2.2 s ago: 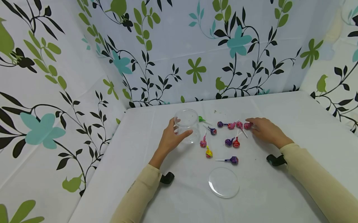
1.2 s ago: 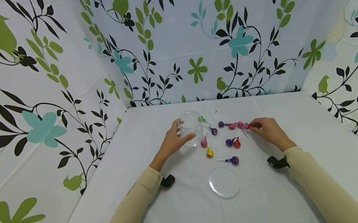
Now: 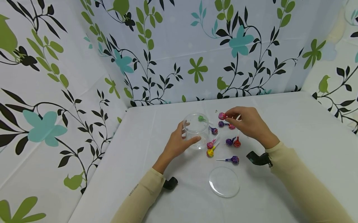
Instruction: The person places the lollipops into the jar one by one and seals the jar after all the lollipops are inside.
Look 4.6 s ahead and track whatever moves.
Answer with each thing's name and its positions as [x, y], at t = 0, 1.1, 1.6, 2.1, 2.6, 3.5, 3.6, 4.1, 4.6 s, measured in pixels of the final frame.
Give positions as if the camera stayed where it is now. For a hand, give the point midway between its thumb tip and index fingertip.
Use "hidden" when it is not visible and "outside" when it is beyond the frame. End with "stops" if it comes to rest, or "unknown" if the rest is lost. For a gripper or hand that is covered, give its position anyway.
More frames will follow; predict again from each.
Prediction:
pink lollipop: [223, 116] [196, 116] [191, 118] [190, 121] [190, 133] stops
right hand: [222, 118] [195, 118] [191, 119] [189, 121] [194, 117] [229, 115] [232, 116] [238, 119] [240, 126]

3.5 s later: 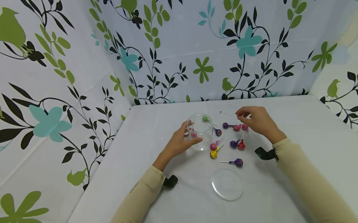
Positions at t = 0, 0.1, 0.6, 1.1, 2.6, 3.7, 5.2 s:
pink lollipop: [244, 127] [244, 127] [244, 127] [246, 127] [241, 118] [210, 113] [196, 118]
right hand: [234, 117] [238, 118] [244, 121] [245, 128] [241, 121] [213, 117] [197, 121]

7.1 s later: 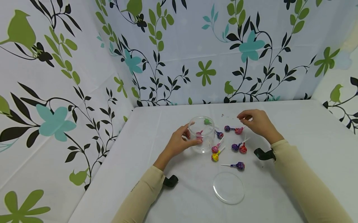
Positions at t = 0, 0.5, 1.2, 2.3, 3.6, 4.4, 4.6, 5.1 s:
pink lollipop: [239, 131] [239, 131] [239, 131] [236, 125] [223, 116] [207, 118] [203, 119] [200, 121]
right hand: [236, 119] [238, 124] [237, 129] [236, 126] [224, 117] [208, 119] [205, 120] [201, 122]

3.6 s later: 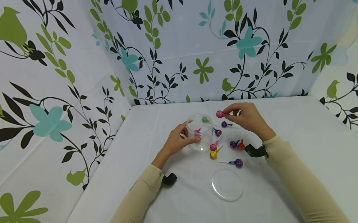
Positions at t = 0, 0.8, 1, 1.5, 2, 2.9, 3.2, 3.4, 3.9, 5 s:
pink lollipop: [220, 114] [204, 116] [201, 117] [197, 119] hidden hidden hidden hidden hidden hidden
right hand: [222, 115] [206, 117] [203, 118] [199, 120] [199, 120] [225, 117] [227, 119] [227, 120] [227, 122] [227, 127]

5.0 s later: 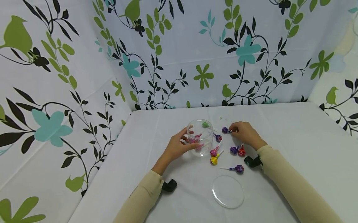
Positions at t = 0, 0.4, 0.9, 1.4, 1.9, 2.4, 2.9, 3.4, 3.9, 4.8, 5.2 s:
purple lollipop: [225, 130] [225, 128] [224, 119] [217, 118] [209, 119] [199, 123] [195, 127] [193, 128] hidden hidden hidden
right hand: [227, 132] [227, 131] [227, 122] [221, 121] [212, 122] [203, 125] [198, 128] [197, 129] [206, 123] [228, 134] [231, 142]

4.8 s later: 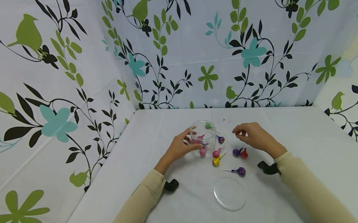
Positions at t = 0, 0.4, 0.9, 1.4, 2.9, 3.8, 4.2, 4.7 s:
purple lollipop: [237, 152] [237, 152] [237, 152] [236, 151] [231, 139] [218, 129] [211, 128] [204, 128]
right hand: [231, 136] [234, 144] [235, 149] [237, 149] [232, 139] [220, 129] [213, 128] [206, 127]

